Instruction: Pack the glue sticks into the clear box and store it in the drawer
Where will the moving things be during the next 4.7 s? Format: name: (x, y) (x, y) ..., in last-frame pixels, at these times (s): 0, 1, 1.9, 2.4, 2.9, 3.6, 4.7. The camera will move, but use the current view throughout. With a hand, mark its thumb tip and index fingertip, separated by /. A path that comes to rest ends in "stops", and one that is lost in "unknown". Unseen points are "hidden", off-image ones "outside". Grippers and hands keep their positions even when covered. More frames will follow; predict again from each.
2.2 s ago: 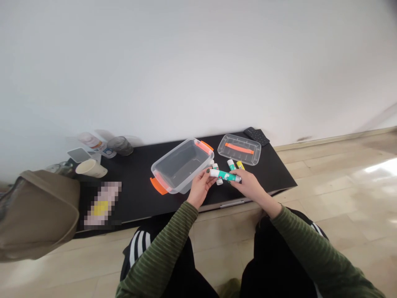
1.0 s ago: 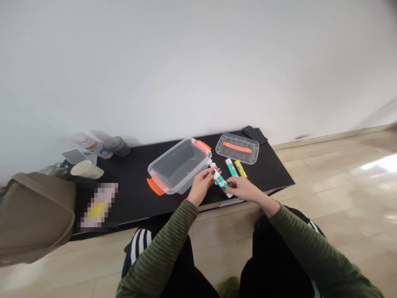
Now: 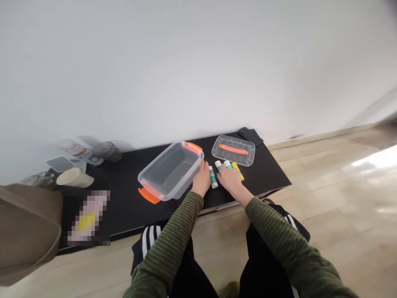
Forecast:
clear plastic box with orange latches: (171, 171) (171, 171) (171, 171) (171, 171) (171, 171) (172, 171) (189, 182)
green and white glue stick: (213, 176) (216, 175) (217, 178) (220, 178) (221, 181) (220, 170) hidden
left hand: (208, 173)/(209, 162) (209, 167)/(207, 167) (209, 172)/(208, 167) (212, 174)/(212, 168) (212, 174)/(212, 166) (151, 171)/(145, 161) (170, 184)/(169, 175)
right hand: (218, 174)/(222, 171) (216, 179)/(220, 176) (222, 183)/(219, 175) (224, 183)/(219, 174) (220, 181)/(215, 180) (221, 169)/(218, 171) unknown

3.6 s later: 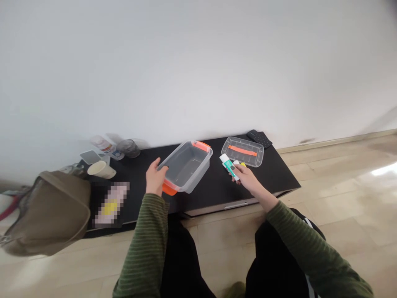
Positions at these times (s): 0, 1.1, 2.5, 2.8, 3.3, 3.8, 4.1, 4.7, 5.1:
clear plastic box with orange latches: (185, 167) (204, 176) (204, 179) stops
green and white glue stick: (231, 169) (231, 169) (234, 159) (219, 149) (200, 182) (197, 189) stops
green and white glue stick: (230, 167) hidden (187, 193) stops
green and white glue stick: (237, 165) (237, 165) (237, 165) (237, 165) (237, 165) (237, 165) (237, 165) (225, 166) (216, 168)
left hand: (167, 166)/(161, 157) (183, 179)/(182, 171) (182, 172)/(181, 168) stops

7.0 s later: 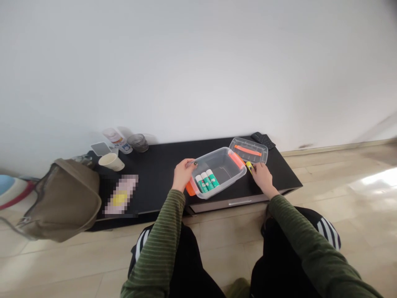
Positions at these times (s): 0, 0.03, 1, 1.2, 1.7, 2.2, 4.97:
clear plastic box with orange latches: (216, 172) (216, 172) (217, 173) (216, 172) (218, 172) (220, 172) (229, 173)
clear lid with orange handle: (248, 151) (248, 151) (248, 151) (248, 151) (248, 151) (248, 151) (229, 168)
green and white glue stick: (207, 181) (207, 181) (207, 181) (207, 181) (207, 181) (207, 181) (220, 179)
green and white glue stick: (202, 184) (202, 184) (202, 184) (202, 184) (202, 184) (202, 184) (214, 179)
yellow glue stick: (251, 167) (251, 167) (246, 150) (220, 162) (222, 176) (223, 175) (240, 176)
left hand: (197, 165)/(196, 162) (197, 165)/(196, 162) (197, 165)/(196, 161) (198, 165)/(198, 161) (199, 165)/(198, 161) (200, 164)/(199, 161) (211, 169)/(210, 168)
right hand: (253, 168)/(253, 167) (252, 168)/(253, 169) (246, 155)/(247, 154) (222, 166)/(225, 165) (226, 180)/(226, 177) (247, 152)/(243, 150) (248, 157)/(246, 161)

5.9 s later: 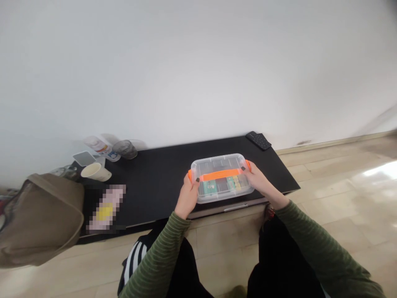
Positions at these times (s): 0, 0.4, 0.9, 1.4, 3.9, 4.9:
clear plastic box with orange latches: (221, 180) (221, 180) (219, 182) (219, 182) (218, 240) (215, 232)
clear lid with orange handle: (221, 175) (221, 174) (219, 176) (220, 176) (218, 235) (216, 228)
white drawer with metal handle: (234, 207) (234, 207) (234, 207) (235, 209) (253, 261) (249, 250)
left hand: (199, 179)/(194, 171) (199, 178)/(196, 172) (196, 181)/(189, 172) (194, 182)/(188, 173) (204, 239)/(204, 234) (206, 240)/(210, 231)
right hand: (241, 168)/(241, 164) (241, 169)/(240, 165) (251, 184)/(249, 186) (233, 209)/(234, 211) (235, 225)/(232, 214) (242, 255)/(236, 231)

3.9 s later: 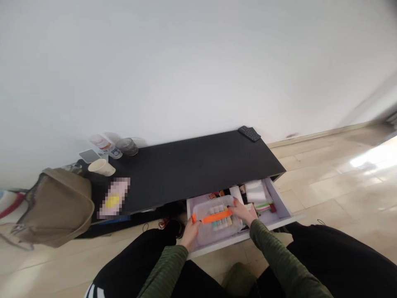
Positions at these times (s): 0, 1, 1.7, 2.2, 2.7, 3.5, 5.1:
clear plastic box with orange latches: (216, 221) (212, 212) hidden hidden hidden hidden (214, 220)
clear lid with orange handle: (216, 217) (213, 209) hidden hidden hidden hidden (214, 216)
white drawer with metal handle: (247, 236) (243, 226) (229, 194) (229, 190) (229, 190) (231, 194) (245, 234)
left hand: (203, 220)/(203, 217) (205, 218)/(208, 212) (214, 214)/(220, 210) (222, 206)/(222, 208) (198, 183)/(190, 161) (214, 205)/(206, 187) (241, 266)/(239, 260)
right hand: (231, 208)/(228, 200) (237, 231)/(231, 211) (227, 189)/(221, 181) (233, 205)/(229, 204) (234, 166)/(236, 147) (229, 196)/(230, 198) (228, 212)/(229, 207)

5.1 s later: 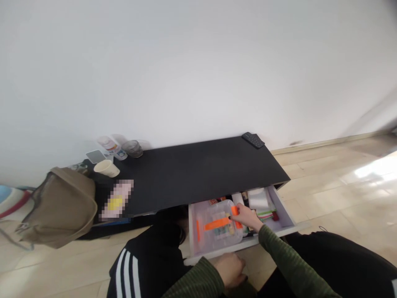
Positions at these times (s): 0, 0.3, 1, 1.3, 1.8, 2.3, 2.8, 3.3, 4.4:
clear plastic box with orange latches: (217, 228) (242, 217) (226, 177) (214, 168) (214, 168) (213, 168) (213, 168) (198, 165) (195, 163)
clear lid with orange handle: (217, 223) (239, 213) (226, 172) (214, 163) (213, 162) (213, 162) (213, 161) (242, 144) (233, 150)
green and white glue stick: hidden hidden (217, 183) (206, 174) (205, 174) (205, 174) (206, 174) (200, 168) hidden
green and white glue stick: hidden hidden (211, 184) (201, 175) (200, 175) (200, 176) (200, 176) (187, 173) (187, 173)
green and white glue stick: hidden hidden (223, 183) (212, 174) (211, 173) (211, 173) (211, 173) (206, 166) (200, 167)
yellow glue stick: hidden hidden (229, 182) (218, 173) (219, 172) (222, 172) (221, 172) (212, 165) hidden
white drawer with metal handle: (248, 243) (247, 240) (234, 203) (232, 200) stops
left hand: (244, 279)/(241, 272) (246, 265)/(245, 262) (200, 192)/(202, 196) (191, 164)/(191, 169) (189, 164)/(191, 174) (187, 167)/(190, 175) (185, 168)/(189, 176) (172, 169)/(178, 175) (198, 177)/(196, 179)
right hand: (232, 220)/(232, 214) (251, 208)/(256, 202) (245, 166)/(246, 164) (233, 157)/(234, 159) (237, 156)/(238, 165) (232, 154)/(229, 154) (234, 154)/(233, 149) (254, 150)/(259, 146) (203, 172)/(203, 168)

